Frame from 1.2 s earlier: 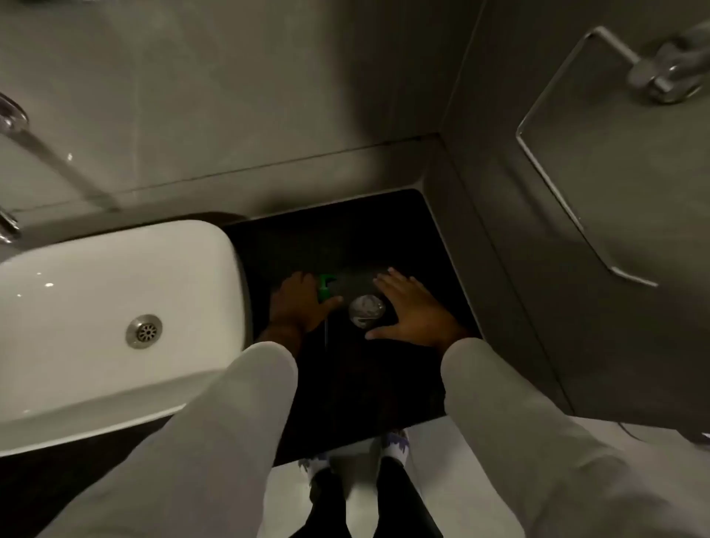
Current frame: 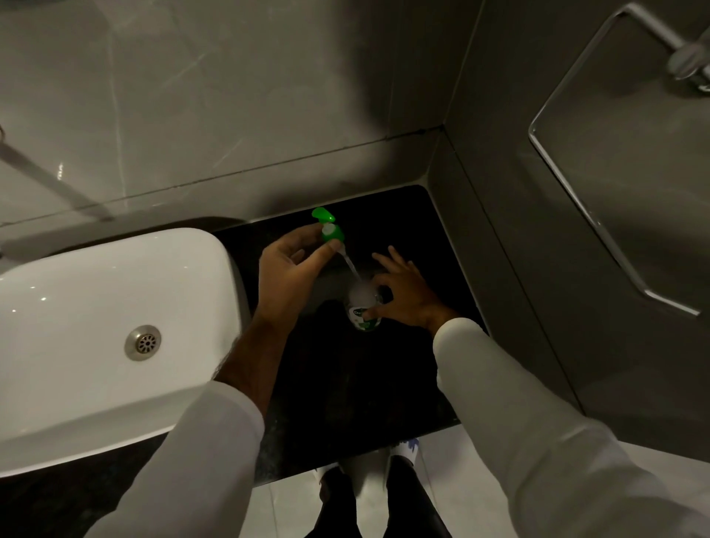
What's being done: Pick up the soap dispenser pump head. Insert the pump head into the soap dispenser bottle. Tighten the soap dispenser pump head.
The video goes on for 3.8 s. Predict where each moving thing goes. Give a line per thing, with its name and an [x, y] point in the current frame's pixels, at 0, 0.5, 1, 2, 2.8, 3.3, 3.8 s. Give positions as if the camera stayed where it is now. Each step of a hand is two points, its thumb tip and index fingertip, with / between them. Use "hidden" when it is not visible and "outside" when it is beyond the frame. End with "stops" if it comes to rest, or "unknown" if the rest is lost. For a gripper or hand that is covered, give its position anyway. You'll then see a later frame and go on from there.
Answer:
green soap pump head with tube: [331, 228] [352, 263] [363, 281] [366, 276] [363, 279] [370, 274] [376, 280]
left hand: [332, 246]/[325, 227] [354, 280]/[350, 260] [367, 298]/[369, 275] [369, 294]/[359, 281] [368, 292]/[360, 279] [370, 294]/[370, 277] [360, 294]/[368, 271]
right hand: [366, 313]/[374, 297] [366, 312]/[376, 299] [364, 311]/[370, 294] [367, 309]/[372, 295] [368, 310]/[376, 297] [370, 310]/[374, 292] [371, 310]/[372, 274]

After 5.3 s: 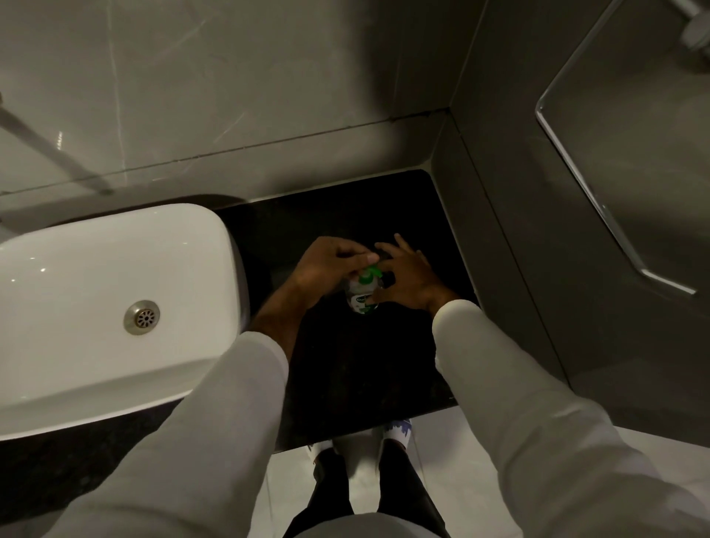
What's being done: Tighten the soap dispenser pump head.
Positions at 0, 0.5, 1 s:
green soap pump head with tube: [371, 272] [367, 281] [365, 289]
right hand: [366, 297]/[368, 272] [367, 304]/[368, 275] [371, 312]/[377, 261]

